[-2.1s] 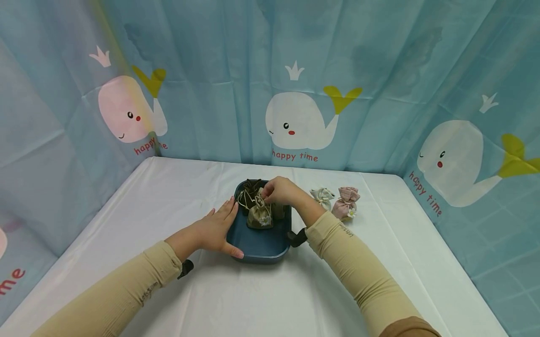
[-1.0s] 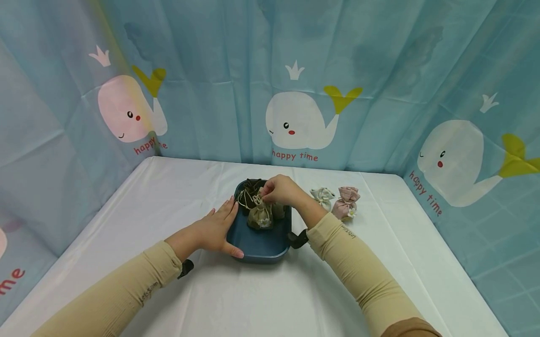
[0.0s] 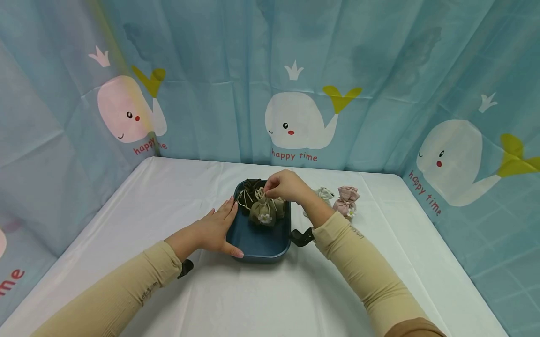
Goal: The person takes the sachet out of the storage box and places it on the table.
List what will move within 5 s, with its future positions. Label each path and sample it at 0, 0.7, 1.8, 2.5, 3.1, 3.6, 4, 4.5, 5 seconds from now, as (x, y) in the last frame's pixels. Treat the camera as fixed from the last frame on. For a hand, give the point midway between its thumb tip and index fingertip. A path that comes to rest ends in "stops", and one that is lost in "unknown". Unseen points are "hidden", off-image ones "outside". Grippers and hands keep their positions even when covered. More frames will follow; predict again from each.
beige drawstring sachet with flower: (264, 211) (268, 206) (286, 203) (302, 200) (309, 204) (310, 212) (310, 214) (308, 218) (307, 218)
right hand: (260, 195) (264, 189) (289, 185) (305, 183) (314, 187) (313, 197) (312, 199) (310, 203) (310, 204)

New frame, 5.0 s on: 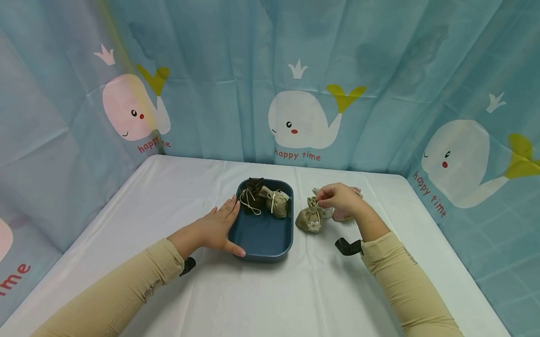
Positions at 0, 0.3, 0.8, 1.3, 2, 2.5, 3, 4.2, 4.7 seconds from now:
right hand: (313, 204) (313, 202) (316, 196) (314, 192) (294, 186) (283, 185) (274, 186) (265, 194) (263, 198)

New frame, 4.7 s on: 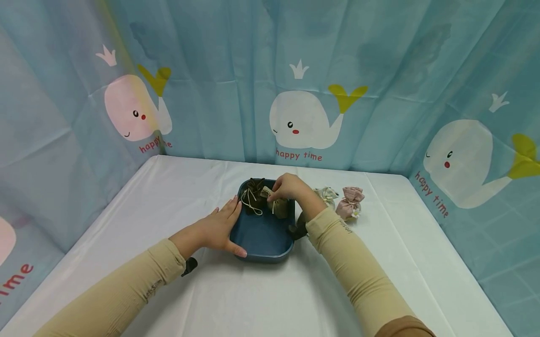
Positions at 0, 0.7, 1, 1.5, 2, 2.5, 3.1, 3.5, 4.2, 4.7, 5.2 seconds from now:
tan drawstring sachet: (279, 206) (278, 204) (278, 203) (278, 202) (278, 201) (278, 199) (279, 198) (284, 196) (305, 195) (317, 197) (332, 201)
right hand: (264, 198) (272, 193) (273, 191) (274, 189) (275, 188) (278, 185) (279, 183) (286, 180) (309, 178) (324, 180) (341, 183)

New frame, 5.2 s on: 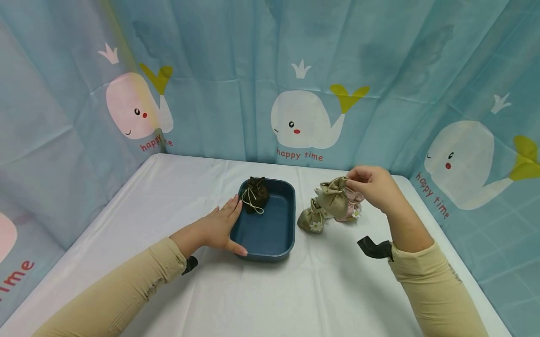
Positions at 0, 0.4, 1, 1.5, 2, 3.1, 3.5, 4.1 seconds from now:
tan drawstring sachet: (333, 200) (342, 205) (343, 213) (341, 216) (339, 220) stops
right hand: (342, 183) (351, 187) (349, 199) (346, 201) (342, 207) (342, 211) (344, 207) (345, 202)

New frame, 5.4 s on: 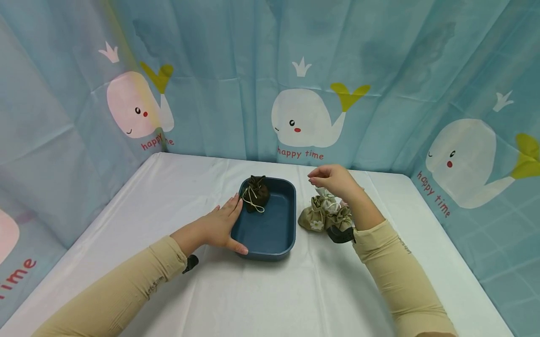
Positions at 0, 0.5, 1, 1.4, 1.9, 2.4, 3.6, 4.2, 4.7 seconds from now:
right hand: (304, 179) (283, 177) (272, 174) (264, 175) (261, 175) (257, 177) (257, 182) (259, 180) (264, 177)

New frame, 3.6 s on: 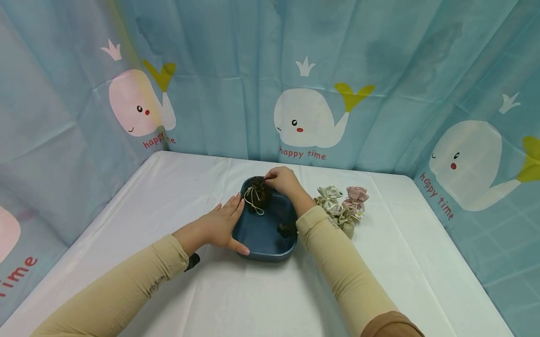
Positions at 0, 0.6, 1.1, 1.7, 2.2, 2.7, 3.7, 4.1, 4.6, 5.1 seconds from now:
dark brown drawstring sachet: (260, 194) (263, 194) (268, 190) (274, 185) (283, 185) (299, 188) (336, 199) (342, 212) (336, 231) (331, 241)
right hand: (259, 182) (261, 180) (266, 177) (275, 171) (287, 170) (306, 172) (346, 184) (348, 196) (344, 214) (339, 227)

